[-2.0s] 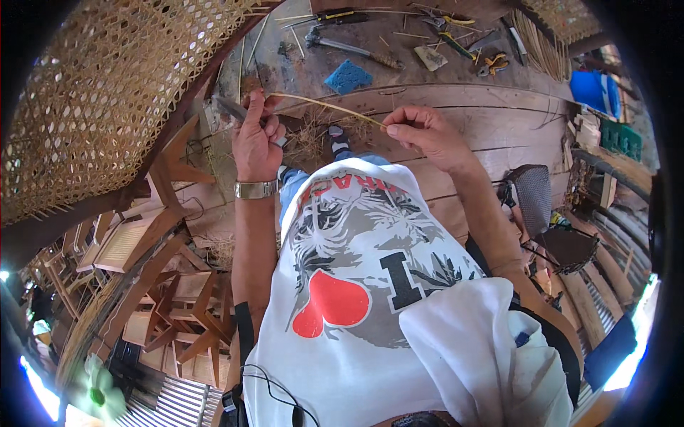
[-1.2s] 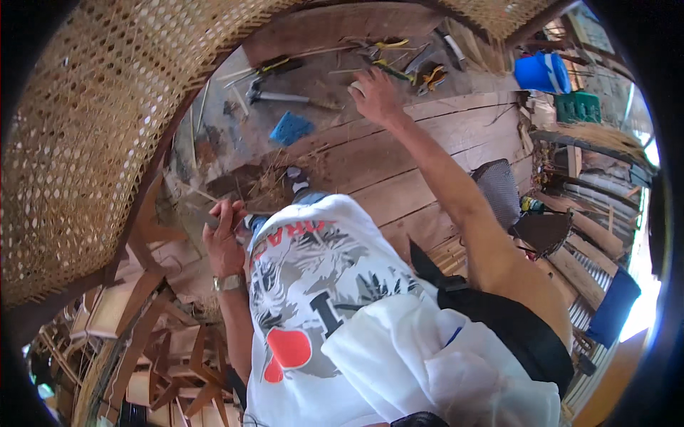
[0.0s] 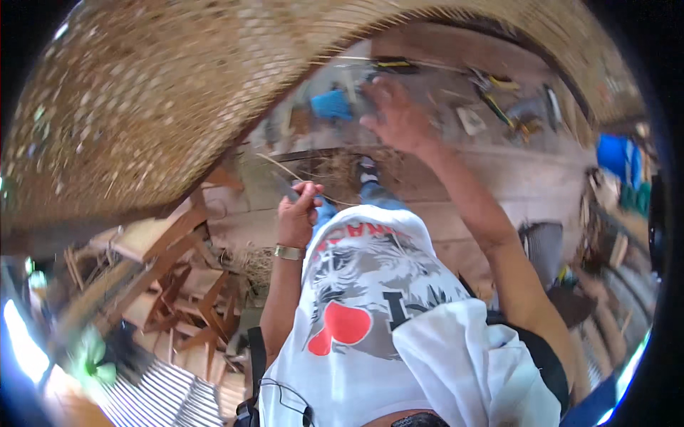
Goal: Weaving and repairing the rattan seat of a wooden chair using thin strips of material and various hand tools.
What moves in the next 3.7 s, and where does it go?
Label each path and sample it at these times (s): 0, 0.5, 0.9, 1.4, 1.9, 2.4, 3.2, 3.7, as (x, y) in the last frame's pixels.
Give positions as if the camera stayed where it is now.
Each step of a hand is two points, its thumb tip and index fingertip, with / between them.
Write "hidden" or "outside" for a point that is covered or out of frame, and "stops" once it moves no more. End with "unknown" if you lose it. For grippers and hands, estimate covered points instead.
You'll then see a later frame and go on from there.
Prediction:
blue sponge: (331, 105) (351, 94) (284, 56) (278, 87) (181, 120) (229, 125) (302, 128) (302, 128)
thin rattan strip: (297, 177) (230, 199) (189, 200) (158, 197) (193, 227) (214, 238) (259, 220) (294, 191)
small metal knife: (289, 191) (151, 247) (145, 208) (148, 206) (165, 231) (198, 244) (257, 238) (279, 213)
left hand: (309, 185)/(311, 185) (158, 229)/(160, 221) (153, 199)/(156, 196) (160, 202)/(165, 194) (176, 226)/(180, 221) (207, 238)/(213, 236) (273, 236)/(273, 233) (298, 224)/(298, 222)
right hand: (367, 119)/(369, 90) (347, 99)/(361, 79) (276, 75)/(305, 57) (277, 96)/(291, 80) (181, 134)/(196, 117) (232, 133)/(243, 115) (446, 105)/(463, 94) (474, 101)/(473, 68)

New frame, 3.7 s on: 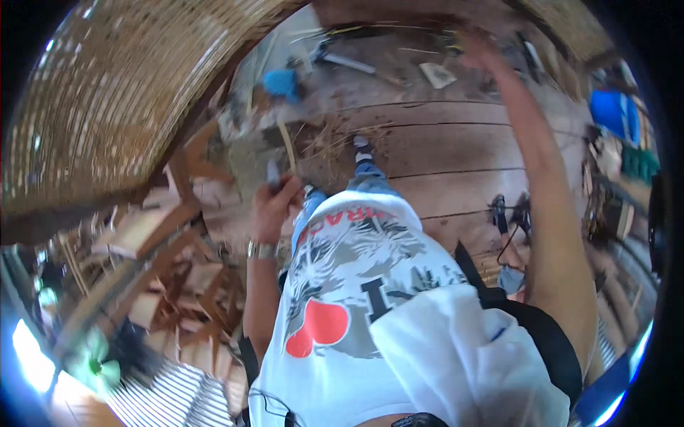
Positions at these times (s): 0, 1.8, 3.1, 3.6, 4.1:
thin rattan strip: (289, 149) (283, 161) (238, 97) (215, 91) (215, 91)
small metal knife: (274, 174) (220, 181) (198, 123) (190, 120) (191, 118)
left hand: (294, 182)/(295, 183) (242, 171)/(236, 173) (200, 138)/(204, 141) (189, 132)/(188, 135) (189, 131)/(189, 132)
right hand: (463, 58)/(458, 28) (345, 154)/(344, 150) (281, 90)/(280, 83) (234, 87)/(235, 79) (231, 88)/(234, 81)

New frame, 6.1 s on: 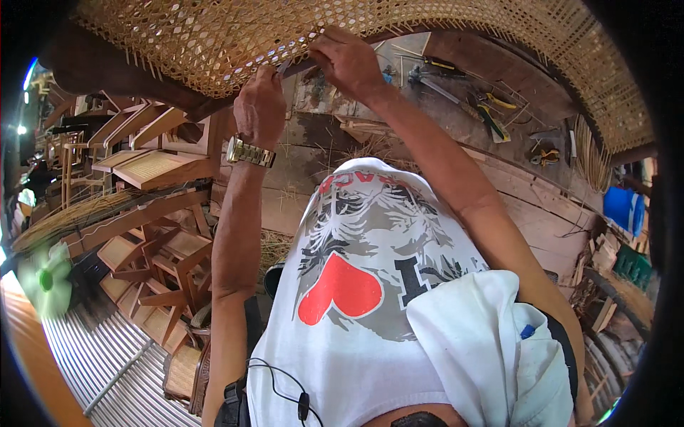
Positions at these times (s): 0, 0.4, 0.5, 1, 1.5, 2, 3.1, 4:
thin rattan strip: (301, 54) (302, 58) (302, 58) (320, 66) (249, 66) (318, 51) (311, 57) (320, 47)
small metal knife: (282, 68) (244, 82) (234, 86) (183, 111) (203, 98) (288, 62) hidden (283, 55)
left hand: (279, 75)/(272, 78) (286, 68)/(274, 73) (286, 63)/(275, 72) (199, 92)/(188, 102) (225, 78)/(214, 85) (282, 69)/(278, 72) (277, 59)/(261, 66) (277, 62)/(274, 63)
right hand: (308, 55)/(311, 48) (313, 54)/(320, 48) (313, 54)/(322, 47) (340, 76)/(349, 77) (275, 66)/(275, 57) (328, 53)/(334, 48) (313, 63)/(321, 53) (331, 47)/(338, 45)

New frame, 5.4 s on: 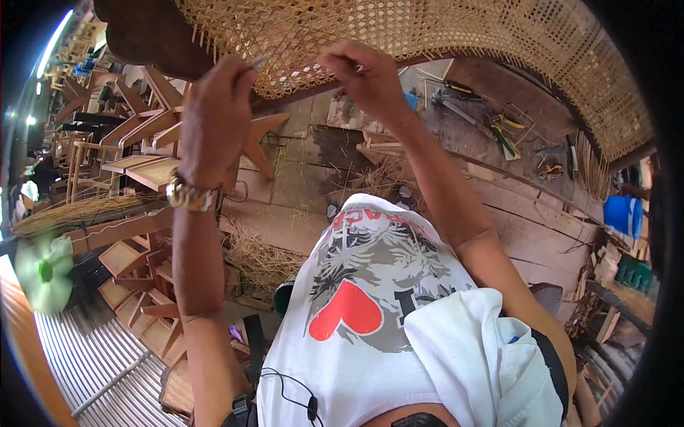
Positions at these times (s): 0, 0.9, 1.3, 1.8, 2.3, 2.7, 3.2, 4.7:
thin rattan strip: (310, 61) (328, 62) (311, 65) (260, 58) (322, 59) (308, 58) (234, 65) (215, 61)
small metal knife: (258, 62) hidden hidden (241, 55) (287, 62) hidden hidden hidden
left hand: (255, 70)/(249, 72) (286, 74)/(280, 76) (292, 70)/(281, 74) (231, 69)/(222, 72) (276, 76)/(270, 78) (283, 68)/(278, 72) (220, 70)/(205, 81) (166, 68)/(163, 65)
right hand: (318, 66)/(320, 58) (334, 65)/(340, 64) (320, 71)/(326, 61) (284, 72)/(284, 61) (327, 57)/(339, 57) (319, 58)/(327, 55) (299, 69)/(313, 49) (319, 83)/(326, 66)

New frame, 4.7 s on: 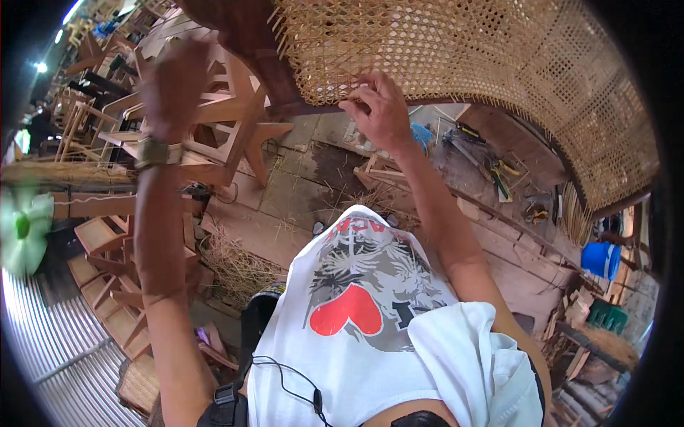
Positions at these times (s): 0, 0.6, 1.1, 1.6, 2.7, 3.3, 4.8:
thin rattan strip: (256, 53) (280, 60) (195, 24) (287, 5) (321, 62) (288, 62) (288, 57)
small metal knife: hidden (158, 6) (152, 19) hidden hidden hidden hidden
left hand: (208, 46)/(205, 42) (182, 1)/(176, 21) (177, 5)/(175, 23) (183, 68)/(189, 64) (271, 78)/(264, 80) (238, 60)/(227, 59) (276, 58)/(266, 57)
right hand: (342, 101)/(353, 86) (291, 74)/(290, 66) (215, 46)/(224, 38) (300, 30)/(302, 29) (327, 67)/(333, 66) (308, 74)/(315, 70) (296, 62)/(306, 60)

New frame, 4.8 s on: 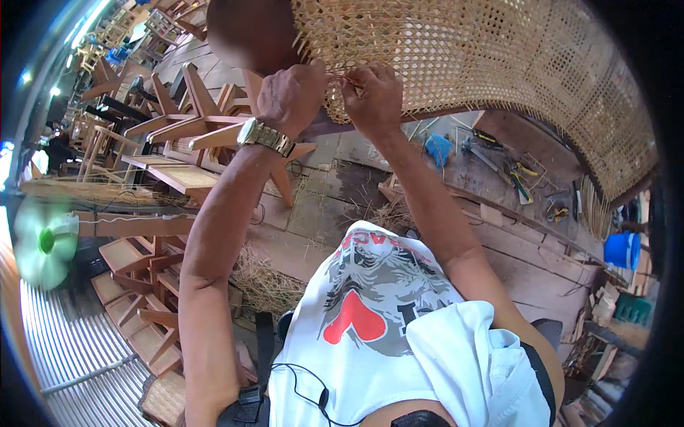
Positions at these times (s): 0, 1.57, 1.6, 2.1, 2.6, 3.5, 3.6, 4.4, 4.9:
thin rattan strip: (335, 77) (336, 71) (335, 70) (332, 67) (273, 50) (328, 66) (328, 67) (339, 65) (334, 68)
small metal knife: hidden (316, 69) (316, 69) hidden hidden (301, 67) (301, 67) (307, 63) (309, 63)
left hand: (325, 77)/(313, 76) (302, 78)/(302, 72) (303, 77)/(303, 72) (314, 72)/(303, 72) (171, 35)/(167, 29) (294, 70)/(287, 72) (295, 70)/(287, 73) (305, 64)/(297, 64) (305, 67)/(293, 66)
right hand: (342, 82)/(351, 79) (346, 69)/(353, 71) (346, 70)/(353, 71) (336, 72)/(345, 70) (334, 85)/(344, 68) (336, 63)/(341, 62) (339, 67)/(343, 66) (348, 69)/(345, 67) (340, 74)/(341, 70)

